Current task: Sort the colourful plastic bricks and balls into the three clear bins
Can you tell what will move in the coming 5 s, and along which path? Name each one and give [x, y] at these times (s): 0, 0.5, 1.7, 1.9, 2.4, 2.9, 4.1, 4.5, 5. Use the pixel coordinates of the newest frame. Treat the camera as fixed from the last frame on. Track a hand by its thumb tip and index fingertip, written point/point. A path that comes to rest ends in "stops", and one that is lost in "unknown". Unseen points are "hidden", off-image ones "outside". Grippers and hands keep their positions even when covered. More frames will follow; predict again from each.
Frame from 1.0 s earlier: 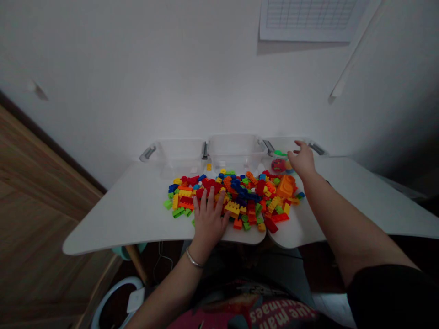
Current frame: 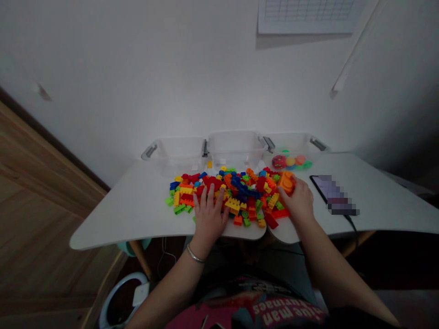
large orange block: [287, 183] [287, 179] [281, 153] [264, 137] [247, 148] [244, 158] stops
right hand: [279, 187]/[290, 177] [285, 185]/[294, 177] [292, 159]/[297, 156] [275, 142]/[282, 135] [252, 145]/[252, 139] [253, 148]/[250, 147] [283, 191]/[280, 186] stops

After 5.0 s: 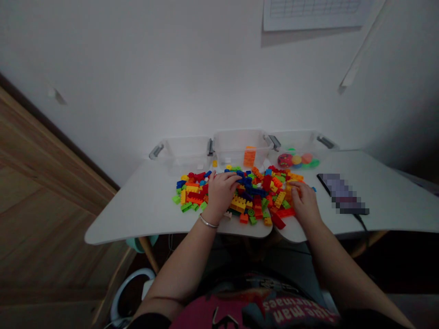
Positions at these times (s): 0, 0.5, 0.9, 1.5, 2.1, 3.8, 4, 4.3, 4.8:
dark blue vehicle-shaped brick: [242, 180] [211, 155] [190, 148] [201, 160] stops
large red vehicle-shaped brick: [217, 181] [217, 181] [217, 181] [217, 181] [217, 181] [203, 174] [196, 166] [187, 152] [184, 144]
left hand: [236, 182]/[241, 178] [203, 163]/[203, 159] [186, 155]/[185, 151] [190, 155]/[192, 157] [199, 172]/[201, 168] [201, 185]/[194, 179] [198, 180]/[189, 175] [192, 166]/[179, 160] [188, 152]/[177, 145]

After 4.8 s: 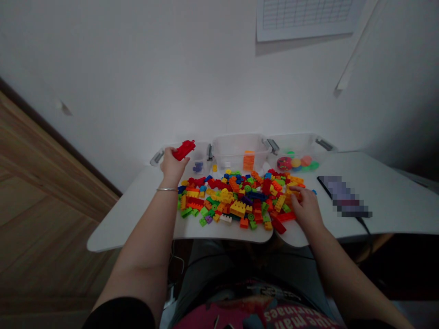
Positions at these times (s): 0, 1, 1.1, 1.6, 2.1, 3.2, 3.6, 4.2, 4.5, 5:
large red vehicle-shaped brick: [183, 151] [191, 172] stops
large yellow shaped brick: [224, 196] [224, 196] [224, 196] [224, 196] [225, 197] [205, 179] [176, 148] [189, 153] [199, 168] [199, 168]
left hand: [188, 158]/[177, 151] [183, 160]/[184, 155] [186, 164]/[187, 159] [216, 204]/[220, 194] [215, 202]/[219, 191] [198, 184]/[202, 183] [181, 159]/[179, 155] [185, 158]/[184, 159] [185, 160]/[185, 163] [193, 168]/[197, 162]

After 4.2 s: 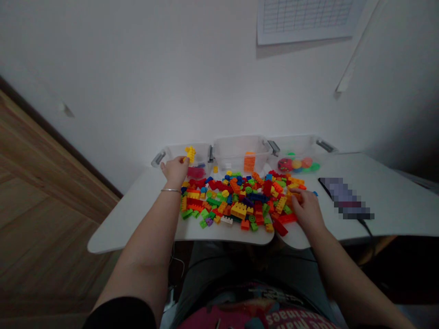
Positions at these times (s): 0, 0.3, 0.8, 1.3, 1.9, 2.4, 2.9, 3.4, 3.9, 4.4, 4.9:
large yellow shaped brick: [190, 154] [200, 169] stops
small lime green brick: hidden hidden hidden hidden hidden hidden [210, 181] [188, 155] hidden hidden hidden
left hand: [186, 159]/[186, 160] [186, 161]/[186, 164] [195, 169]/[198, 163] [208, 196]/[209, 188] [211, 196]/[212, 191] [213, 195]/[212, 190] [211, 184]/[209, 181] [190, 158]/[187, 155] [192, 158]/[189, 159] unknown

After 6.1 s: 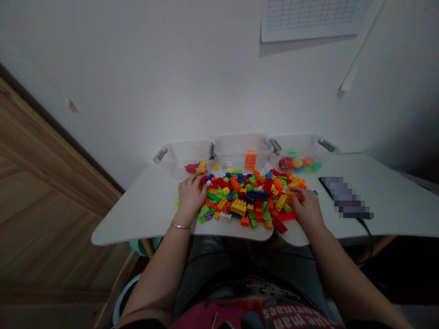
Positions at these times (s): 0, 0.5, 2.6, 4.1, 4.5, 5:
left hand: [205, 186]/[204, 177] [194, 179]/[193, 175] unknown
right hand: [293, 196]/[289, 190] [293, 195]/[289, 191] [293, 194]/[290, 191] [271, 189]/[272, 182] [265, 187]/[271, 181] [266, 186]/[272, 184]

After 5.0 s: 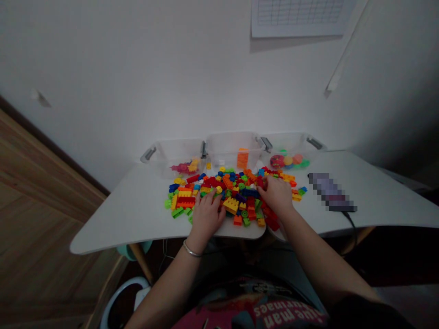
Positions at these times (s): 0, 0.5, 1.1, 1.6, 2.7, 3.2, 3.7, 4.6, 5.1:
long thin red brick: [261, 183] [259, 182] [236, 197] [176, 152] hidden hidden hidden hidden hidden
left hand: [222, 206]/[223, 196] [223, 206]/[223, 192] [231, 197]/[234, 191] [174, 161]/[171, 156] [183, 161]/[179, 151] [222, 205]/[221, 188] [227, 207]/[229, 195] stops
right hand: [258, 185]/[264, 182] [264, 182]/[267, 185] [246, 198]/[245, 199] [274, 197]/[271, 196] [274, 195]/[270, 195] [274, 197]/[270, 195] [267, 188]/[265, 185] [256, 178]/[255, 178] [255, 180]/[255, 176]

